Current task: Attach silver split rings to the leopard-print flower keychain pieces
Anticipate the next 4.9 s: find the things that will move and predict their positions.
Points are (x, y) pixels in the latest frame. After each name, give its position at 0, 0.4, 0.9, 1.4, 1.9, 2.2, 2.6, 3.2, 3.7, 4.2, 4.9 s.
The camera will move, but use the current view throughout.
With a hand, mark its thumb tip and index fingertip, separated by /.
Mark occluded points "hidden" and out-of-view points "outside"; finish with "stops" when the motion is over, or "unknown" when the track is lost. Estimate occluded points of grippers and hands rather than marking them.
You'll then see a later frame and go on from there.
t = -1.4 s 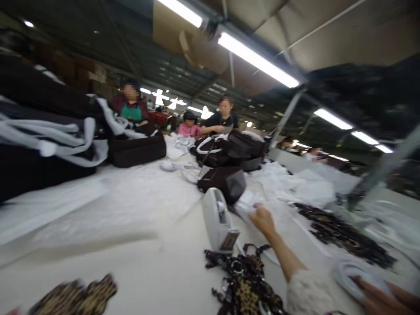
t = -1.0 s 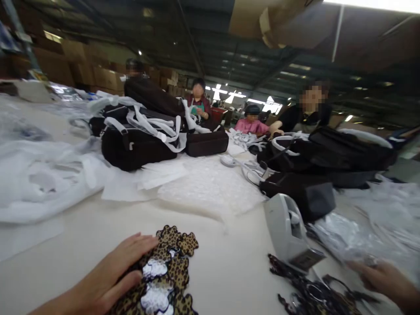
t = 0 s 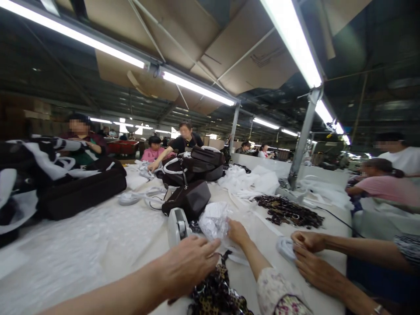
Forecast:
clear plastic bag: (214, 221) (218, 218) (217, 220) (214, 227) (217, 235) stops
white translucent pouch: hidden hidden hidden (232, 229) outside outside outside outside outside outside outside
left hand: (205, 277)/(216, 266) (214, 238)/(213, 242) (207, 248)/(208, 252) (210, 238)/(208, 248) (116, 312)/(125, 291) outside outside outside outside outside/(47, 312) outside

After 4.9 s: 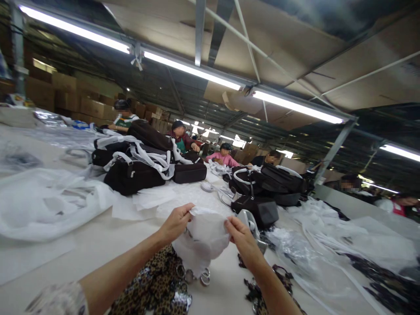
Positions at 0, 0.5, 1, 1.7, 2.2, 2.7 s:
white translucent pouch: (202, 238) (202, 238) (208, 229) (205, 225) (208, 221) (204, 219)
left hand: (194, 215)/(196, 219) (200, 255)/(208, 252) unknown
right hand: (223, 220)/(222, 230) (214, 217)/(214, 225) (231, 201)/(230, 210) (227, 195)/(227, 203) (234, 189)/(234, 195) (213, 228)/(212, 219)

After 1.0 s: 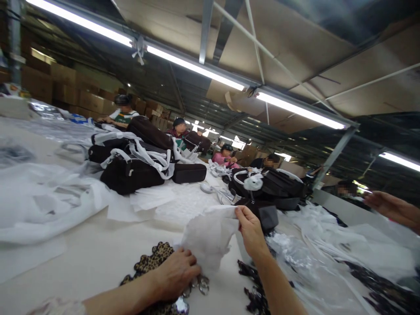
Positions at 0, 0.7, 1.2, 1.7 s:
white translucent pouch: (209, 236) (206, 232) (209, 228) (205, 225)
pile of silver rings: (202, 291) (202, 287) (191, 286) (191, 286)
right hand: (234, 207)/(232, 216) (229, 200)/(229, 209) (238, 194)/(237, 200) (214, 236)/(213, 225)

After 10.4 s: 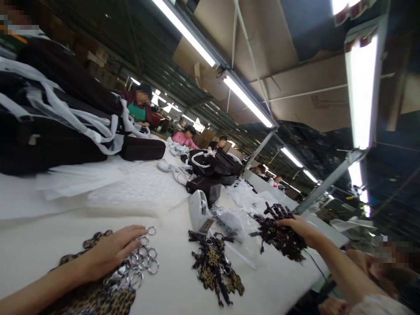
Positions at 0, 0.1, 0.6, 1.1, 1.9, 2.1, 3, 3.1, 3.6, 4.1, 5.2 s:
bunch of dark braided straps: (281, 233) (275, 230) (181, 203) (109, 211) (92, 224) stops
silver split ring: hidden hidden hidden hidden hidden (160, 249) (128, 251) (129, 252) (130, 251) (129, 252) (157, 236)
left hand: (138, 242)/(147, 233) (139, 223)/(146, 222) (80, 214)/(91, 219) outside (99, 244)/(112, 243) (94, 238)/(110, 241) (134, 244)/(123, 254) (134, 244)/(123, 255) (134, 246)/(125, 256) (133, 244)/(122, 256) (129, 222)/(128, 233)
right hand: (273, 220)/(278, 223) (268, 218)/(271, 220) (179, 200)/(178, 197) (112, 214)/(109, 194) (150, 265)/(148, 254) (158, 246)/(156, 248) (129, 259)/(132, 245) (129, 259)/(131, 246) (130, 262)/(131, 244) (127, 263)/(133, 249) (159, 237)/(161, 234)

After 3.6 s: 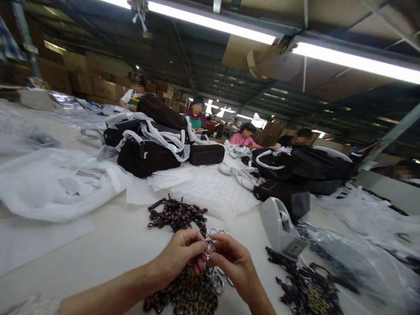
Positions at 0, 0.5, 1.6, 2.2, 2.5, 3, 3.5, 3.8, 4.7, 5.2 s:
silver split ring: (209, 248) (209, 248) (233, 240) (227, 248) (225, 248) (216, 251) (202, 263) (203, 266) stops
left hand: (212, 244)/(205, 250) (211, 242)/(203, 249) (204, 219)/(204, 229) (187, 313)/(209, 290) (187, 309)/(206, 280) (184, 240)/(190, 245) (186, 246)/(182, 237) (189, 252)/(185, 243) (192, 251)/(189, 245) (194, 242)/(187, 239)
right hand: (210, 258)/(209, 241) (208, 258)/(211, 246) (235, 243)/(235, 239) (227, 248)/(229, 243) (225, 250)/(226, 246) (216, 254)/(217, 251) (204, 265)/(205, 259) (205, 269)/(205, 261) (203, 266)/(206, 261) (204, 265)/(208, 263)

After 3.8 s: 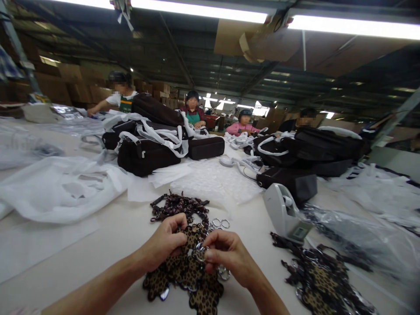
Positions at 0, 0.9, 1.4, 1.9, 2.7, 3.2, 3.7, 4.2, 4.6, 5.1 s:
silver split ring: (201, 253) (200, 254) (202, 254) (203, 256) (219, 231) (224, 227) (218, 229) (220, 231) (218, 232) (220, 234)
leopard-print flower piece: (194, 236) (194, 237) (192, 234) (194, 237) (211, 256) (213, 250) (210, 252) (212, 250) stops
left hand: (187, 241)/(183, 233) (190, 240)/(187, 234) (192, 232)/(186, 230) (193, 236)/(187, 233) (196, 239)/(199, 243) (215, 225)/(222, 229) (221, 231)/(211, 235) (203, 232)/(217, 236) (211, 219)/(217, 223) (218, 231)/(221, 239)
right hand: (202, 255)/(204, 248) (201, 253)/(205, 249) (202, 253)/(208, 251) (202, 254)/(207, 252) (220, 225)/(221, 228) (225, 224)/(227, 227) (217, 237)/(217, 227) (220, 235)/(222, 230) (219, 238)/(220, 235) (222, 238)/(222, 233)

